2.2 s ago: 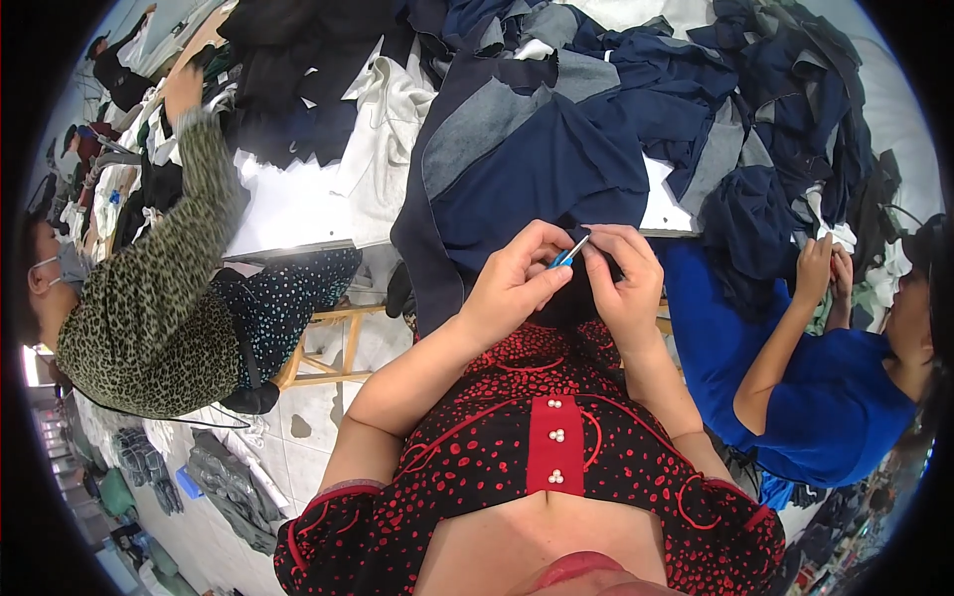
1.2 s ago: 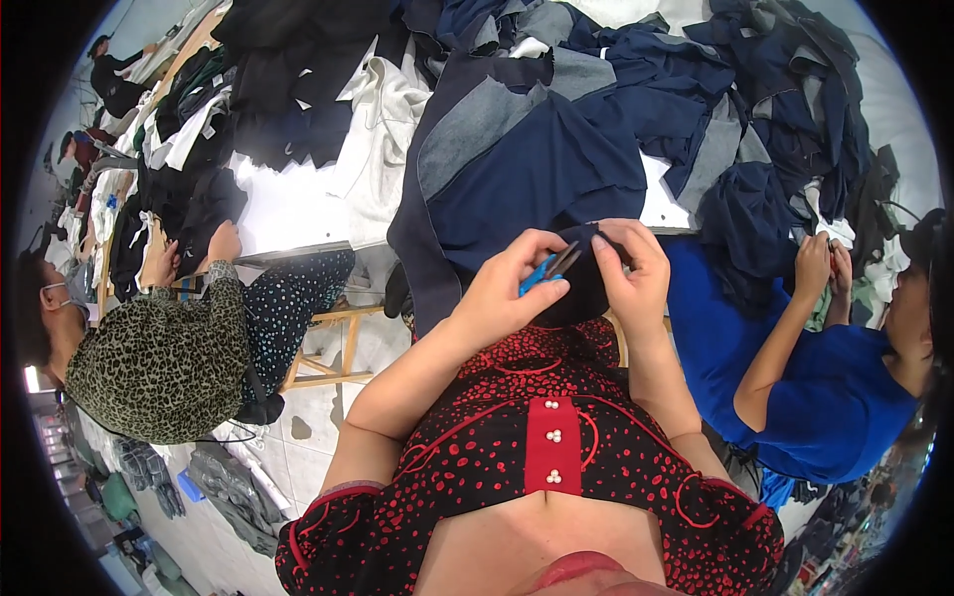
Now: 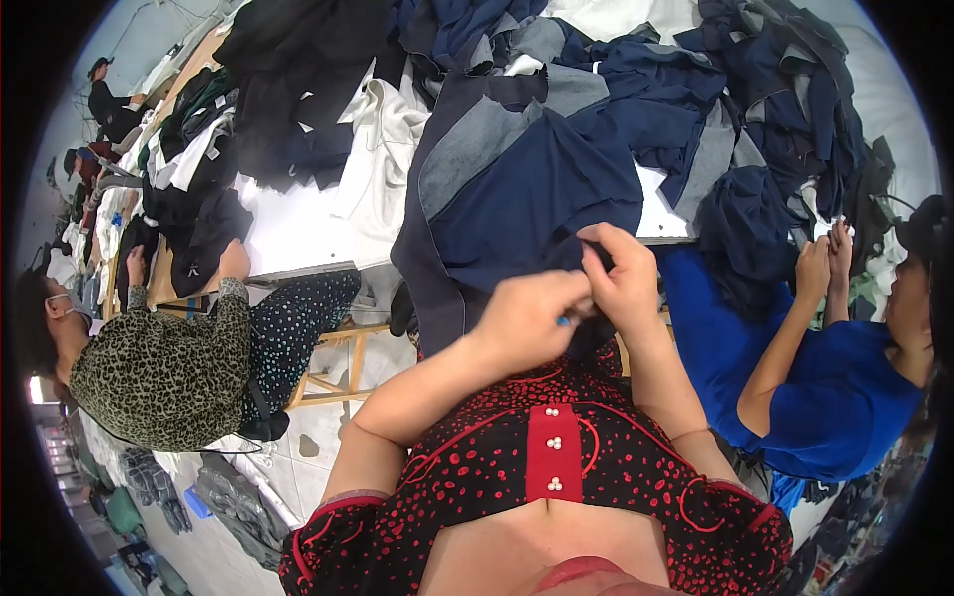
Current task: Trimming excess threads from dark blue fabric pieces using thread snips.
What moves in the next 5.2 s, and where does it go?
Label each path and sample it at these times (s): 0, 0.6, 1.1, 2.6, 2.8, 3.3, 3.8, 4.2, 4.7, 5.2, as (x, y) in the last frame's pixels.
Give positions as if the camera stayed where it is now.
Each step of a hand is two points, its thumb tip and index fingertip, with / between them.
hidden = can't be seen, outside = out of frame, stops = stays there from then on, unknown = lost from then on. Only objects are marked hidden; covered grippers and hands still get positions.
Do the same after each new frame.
blue thread snips: (565, 320) (534, 265) (546, 263) (523, 238) (509, 225) (519, 266) (527, 259) (515, 261) (548, 287) (526, 275)
left hand: (581, 308)/(578, 303) (581, 263)/(590, 249) (581, 271)/(573, 262) (558, 251)/(555, 243) (541, 221)/(537, 221) (574, 247)/(585, 232) (573, 257)/(569, 256) (562, 261)/(556, 264) (584, 289)/(568, 267) (559, 271)/(546, 273)
right hand: (588, 248)/(586, 238) (607, 265)/(596, 257) (608, 263)/(587, 261) (580, 293)/(570, 287) (575, 302)/(565, 298) (615, 283)/(603, 269) (610, 283)/(595, 259) (632, 237)/(601, 267) (597, 250)/(588, 231) (572, 267)/(572, 242)

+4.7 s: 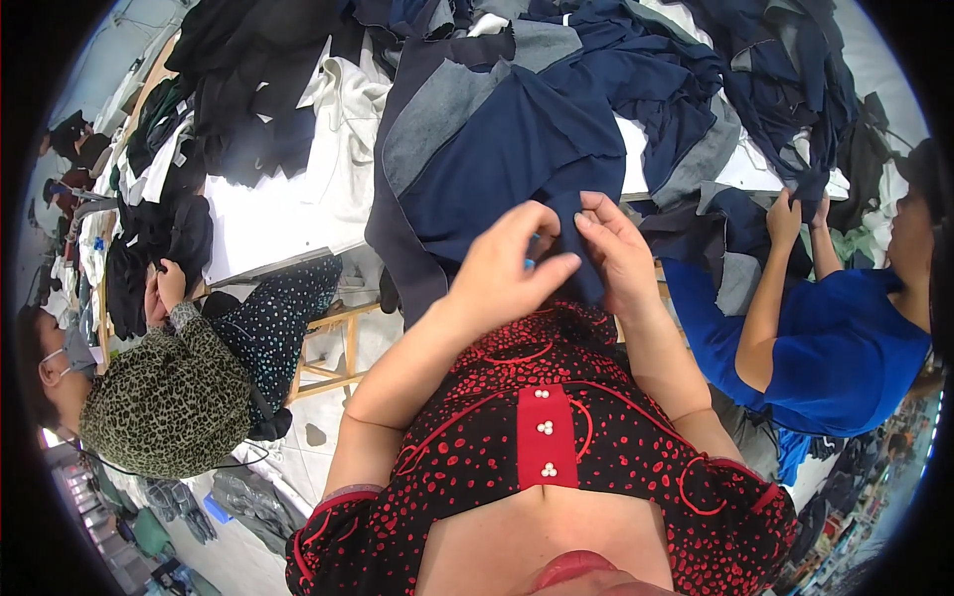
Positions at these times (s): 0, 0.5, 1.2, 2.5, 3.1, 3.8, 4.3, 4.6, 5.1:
blue thread snips: (531, 262) (506, 250) (488, 266) (462, 243) (469, 266) (484, 250) (501, 260) (481, 263) (489, 240)
left hand: (569, 262)/(550, 239) (541, 244)/(527, 247) (517, 244)/(511, 253) (502, 245)/(507, 237) (501, 253)/(507, 242) (518, 255)/(517, 235) (531, 264)/(519, 252) (517, 242)/(512, 244) (518, 245)/(509, 239)
right hand: (580, 218)/(570, 198) (555, 238)/(553, 211) (565, 228)/(559, 206) (534, 238)/(531, 244) (557, 205)/(549, 234) (538, 254)/(533, 252) (535, 272)/(530, 268) (535, 277)/(532, 273) (524, 290)/(516, 282)

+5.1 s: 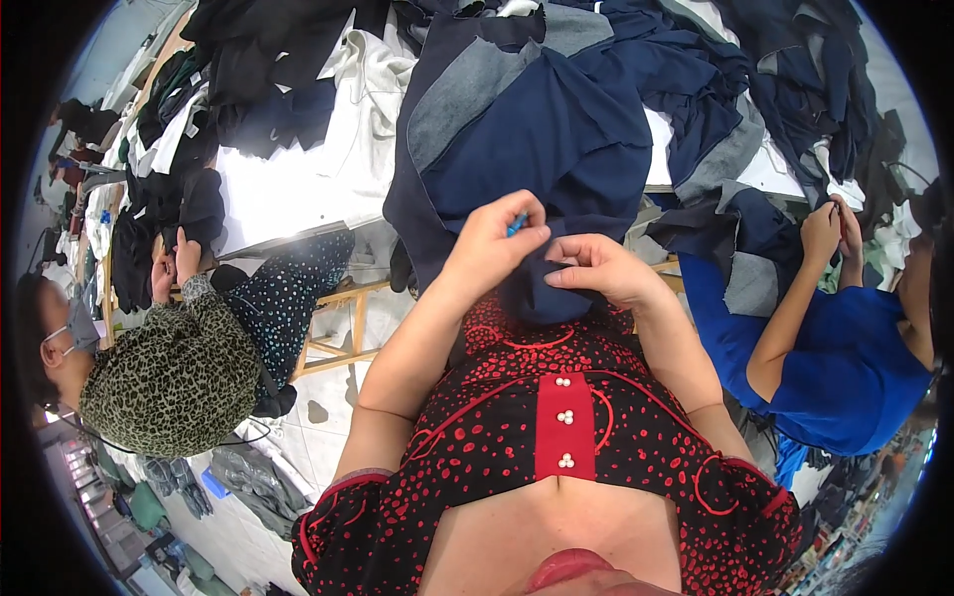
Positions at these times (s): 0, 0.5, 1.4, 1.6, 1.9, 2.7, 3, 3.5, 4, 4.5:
blue thread snips: (517, 225) (521, 250) (535, 268) (535, 271) (523, 271) (535, 276) (504, 240) (510, 245) (495, 243) (480, 230)
dark blue fabric piece with gray facing: (525, 152) (521, 149) (524, 151) (524, 152) (522, 151) (521, 155) (525, 153) (539, 146) (546, 150) (542, 153)
left hand: (547, 233)/(538, 226) (558, 265)/(548, 260) (550, 292)/(560, 245) (544, 297)/(549, 256) (530, 299)/(530, 260) (539, 291)/(540, 272) (537, 251)/(548, 236) (548, 267)/(547, 256) (533, 263)/(531, 253) (513, 247)/(515, 235)
right hand: (550, 278)/(542, 270) (564, 248)/(562, 248) (579, 222)/(577, 233) (580, 227)/(579, 243) (564, 240)/(563, 256) (561, 254)/(565, 271) (579, 214)/(573, 228) (647, 187)/(616, 186) (615, 221)/(609, 230) (582, 251)/(580, 245)

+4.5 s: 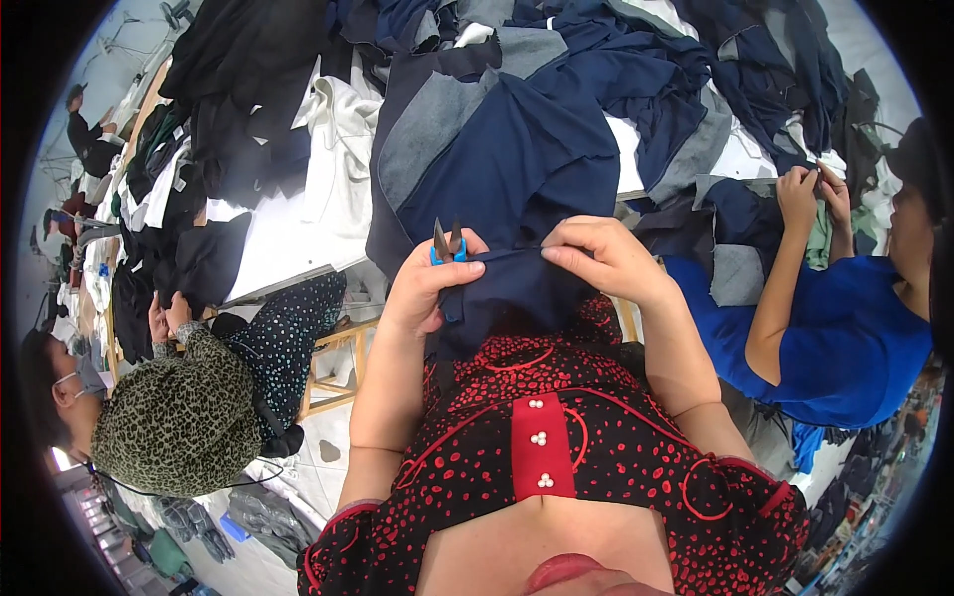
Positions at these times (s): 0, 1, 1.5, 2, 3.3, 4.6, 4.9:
blue thread snips: (447, 258) (443, 254) (489, 257) (459, 235) (399, 220) (441, 214) (442, 217)
dark blue fabric piece with gray facing: (498, 176) (488, 174) (489, 170) (493, 174) (486, 157) (478, 148) (478, 145)
left hand: (481, 271)/(482, 259) (458, 261)/(450, 231) (500, 270)/(482, 246) (475, 235)/(473, 239) (415, 204)/(422, 193) (476, 215)/(480, 186) (477, 211)/(471, 204)
right hand: (549, 265)/(548, 260) (506, 199)/(502, 217) (506, 201)/(503, 216) (538, 262)/(540, 240) (485, 198)/(480, 187) (505, 196)/(502, 218) (548, 157)/(529, 179)

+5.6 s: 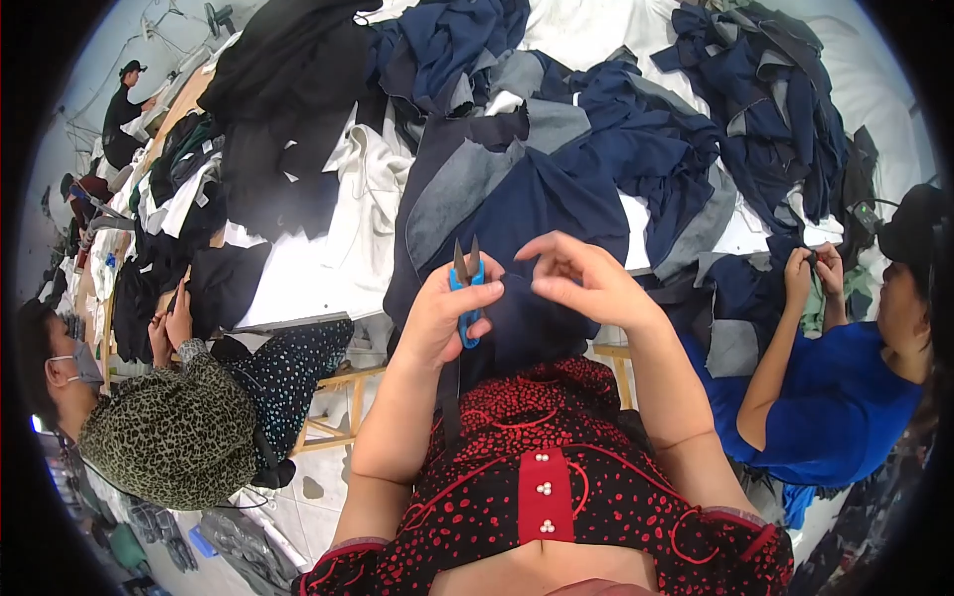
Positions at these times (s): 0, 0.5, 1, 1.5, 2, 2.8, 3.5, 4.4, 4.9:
blue thread snips: (468, 289) (468, 301) (476, 298) (489, 307) (460, 282) (465, 266) (573, 328) (528, 317) (533, 329)
dark blue fabric piece with gray facing: (513, 231) (510, 239) (503, 241) (500, 240) (507, 245) (510, 234) (520, 245) (539, 245) (537, 244)
left hand: (499, 288)/(496, 277) (499, 295)/(496, 287) (492, 310)/(491, 286) (497, 322)/(504, 298) (475, 295)/(488, 280) (492, 250)/(487, 236) (584, 339)/(583, 313) (559, 316)/(552, 317) (560, 321)/(555, 322)
right hand: (537, 287)/(527, 264) (547, 263)/(539, 278) (529, 246)/(533, 265) (525, 266)/(533, 286) (581, 253)/(580, 277) (513, 357)/(516, 346) (589, 257)/(568, 239) (576, 319)/(587, 297) (572, 340)/(578, 342)

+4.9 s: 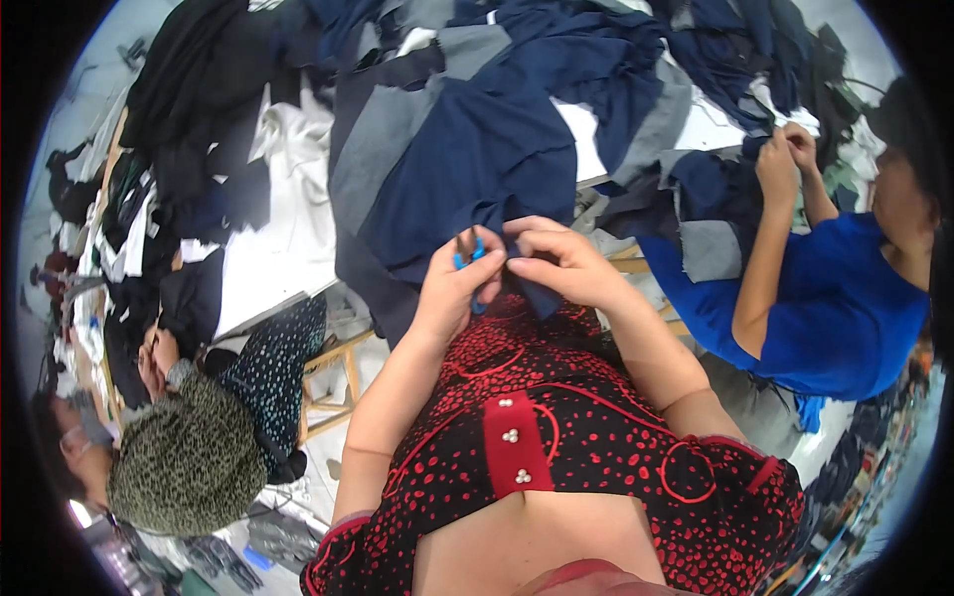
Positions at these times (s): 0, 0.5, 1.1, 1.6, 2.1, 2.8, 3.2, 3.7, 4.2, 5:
blue thread snips: (473, 267) (477, 271) (477, 276) (472, 279) (472, 276) (465, 283) (453, 286) (433, 262) (464, 275) (447, 268)
dark blue fabric piece with gray facing: (456, 176) (440, 180) (441, 182) (439, 180) (435, 182) (439, 183) (440, 182) (444, 190) stops
left hand: (499, 252)/(495, 254) (509, 267)/(500, 267) (516, 272)/(498, 272) (509, 278)/(503, 274) (508, 276)/(504, 273) (504, 280)/(492, 287) (479, 279)/(472, 290) (449, 239)/(453, 240) (503, 272)/(497, 273) (483, 259)/(476, 262)
right hand: (516, 269)/(526, 270) (515, 271)/(528, 265) (529, 285)/(526, 275) (528, 285)/(531, 278) (534, 268)/(532, 264) (542, 246)/(539, 248) (545, 252)/(541, 257) (583, 213)/(557, 222) (569, 223)/(567, 244) (525, 273)/(536, 285)

